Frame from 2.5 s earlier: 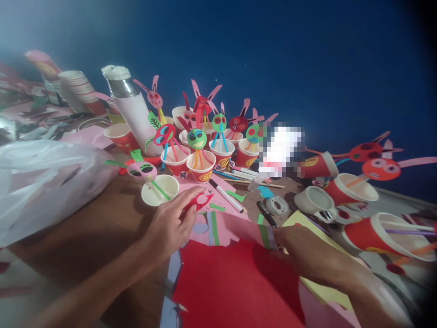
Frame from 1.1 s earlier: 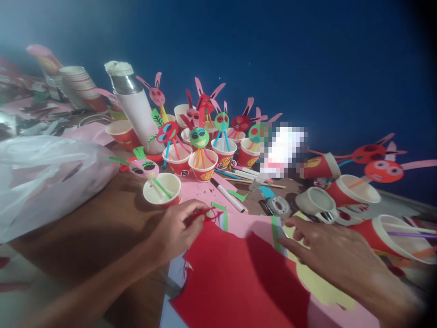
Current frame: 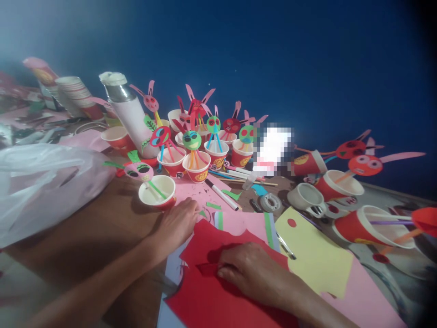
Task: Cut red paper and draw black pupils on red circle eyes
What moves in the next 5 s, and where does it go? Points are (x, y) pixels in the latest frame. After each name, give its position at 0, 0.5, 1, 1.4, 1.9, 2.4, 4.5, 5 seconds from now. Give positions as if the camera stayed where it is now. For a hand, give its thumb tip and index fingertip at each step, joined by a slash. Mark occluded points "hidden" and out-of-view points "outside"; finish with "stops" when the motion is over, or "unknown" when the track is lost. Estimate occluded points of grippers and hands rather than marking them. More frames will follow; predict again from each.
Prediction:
white marker with black cap: (221, 194) (221, 194) (221, 194) (221, 194) (221, 194) (221, 194) (221, 194) (224, 203)
left hand: (196, 213)/(197, 216) (181, 221)/(181, 228) (102, 276)/(113, 262) (192, 216)/(192, 219) unknown

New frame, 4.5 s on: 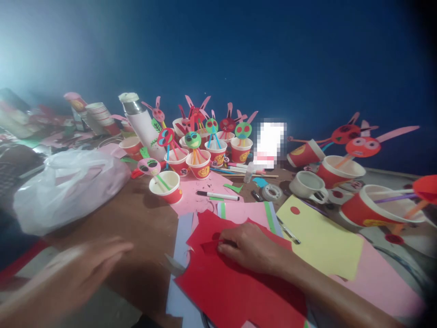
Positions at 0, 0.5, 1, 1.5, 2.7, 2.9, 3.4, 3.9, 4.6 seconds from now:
white marker with black cap: (218, 195) (226, 193) (222, 188) (227, 190) (230, 194) stops
left hand: (116, 260)/(132, 248) (212, 202)/(223, 202) (211, 197)/(221, 196) (214, 192)/(215, 197) (229, 188)/(228, 192) (231, 187)/(227, 193) (231, 189)/(227, 194) (221, 175)/(223, 179) (223, 185)/(222, 189)

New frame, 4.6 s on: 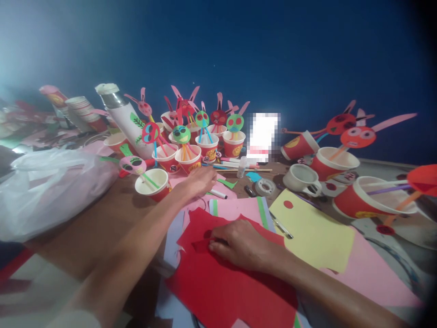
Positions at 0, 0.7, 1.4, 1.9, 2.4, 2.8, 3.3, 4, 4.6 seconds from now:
small red paper piece with a hole: (201, 246) (201, 246) (200, 241) (206, 232) (200, 194) (190, 184) (188, 186) (163, 232) (175, 257)
large red paper sheet: (231, 272) (231, 272) (231, 272) (231, 272) (231, 272) (231, 272) (231, 272) (231, 272) (229, 254)
black-handled scissors: hidden hidden (160, 269) (160, 269) (160, 269) (160, 269) (160, 269) (160, 269) outside
right hand: (215, 242)/(217, 251) (215, 243)/(222, 251) (213, 237)/(221, 253) (214, 241)/(224, 251) (246, 196)/(241, 198) (266, 204)/(282, 212) (257, 200)/(271, 210) (237, 205)/(247, 205) (199, 325)/(203, 290)

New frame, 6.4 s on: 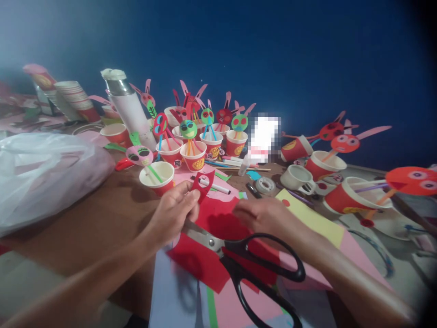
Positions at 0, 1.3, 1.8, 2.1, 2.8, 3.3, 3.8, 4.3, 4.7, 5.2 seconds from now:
small red paper piece with a hole: (203, 185) (203, 184) (198, 187) (202, 190) (203, 193) stops
large red paper sheet: (222, 241) (195, 245) stops
black-handled scissors: (232, 255) (282, 186) (223, 211) (225, 217) (214, 215) (218, 217) stops
left hand: (200, 190)/(194, 202) (202, 187)/(197, 197) (200, 197)/(201, 198) (203, 202)/(203, 203) (204, 205)/(205, 204) (204, 203)/(205, 203) (203, 202)/(204, 203) stops
right hand: (238, 212)/(238, 222) (259, 208)/(252, 204) (223, 239)/(220, 222) (222, 238)/(218, 227) (211, 240)/(213, 230) (216, 238)/(216, 231) (217, 239)/(219, 233) (216, 239)/(222, 235) stops

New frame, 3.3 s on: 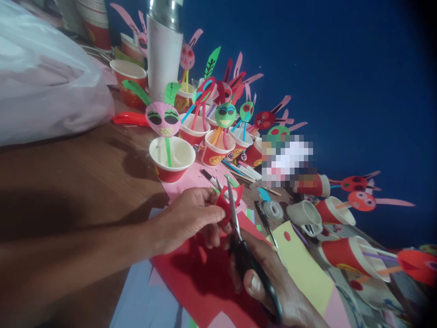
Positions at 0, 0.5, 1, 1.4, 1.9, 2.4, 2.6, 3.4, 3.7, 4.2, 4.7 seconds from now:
left hand: (228, 216)/(230, 217) (228, 215)/(228, 216) (226, 213)/(227, 214) (226, 215)/(226, 216) (226, 214)/(225, 216) (228, 214)/(223, 215) (226, 215)/(221, 214) (225, 217)/(220, 216) (224, 218)/(221, 216) (219, 221)/(214, 221) (217, 221)/(209, 220)
right hand: (243, 277)/(225, 253) (242, 278)/(227, 256) (240, 277)/(230, 259) (241, 278)/(227, 254) (242, 274)/(228, 256) (239, 272)/(234, 259) (239, 274)/(227, 251) (242, 274)/(229, 254) (241, 274)/(230, 256) (237, 276)/(227, 251) (239, 276)/(228, 253)

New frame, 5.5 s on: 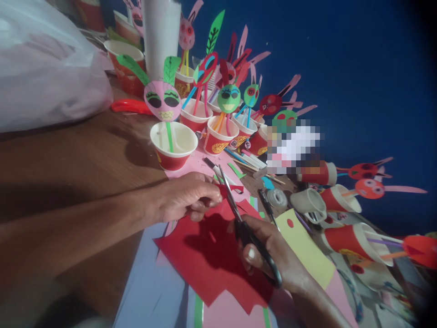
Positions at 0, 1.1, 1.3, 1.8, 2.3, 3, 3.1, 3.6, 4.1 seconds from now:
left hand: (220, 203)/(210, 200) (221, 202)/(211, 203) (221, 203)/(211, 203) (224, 203)/(212, 201) (227, 197)/(219, 200) (224, 201)/(219, 203) (224, 201)/(220, 204) (225, 205)/(220, 208) (232, 196)/(223, 206)

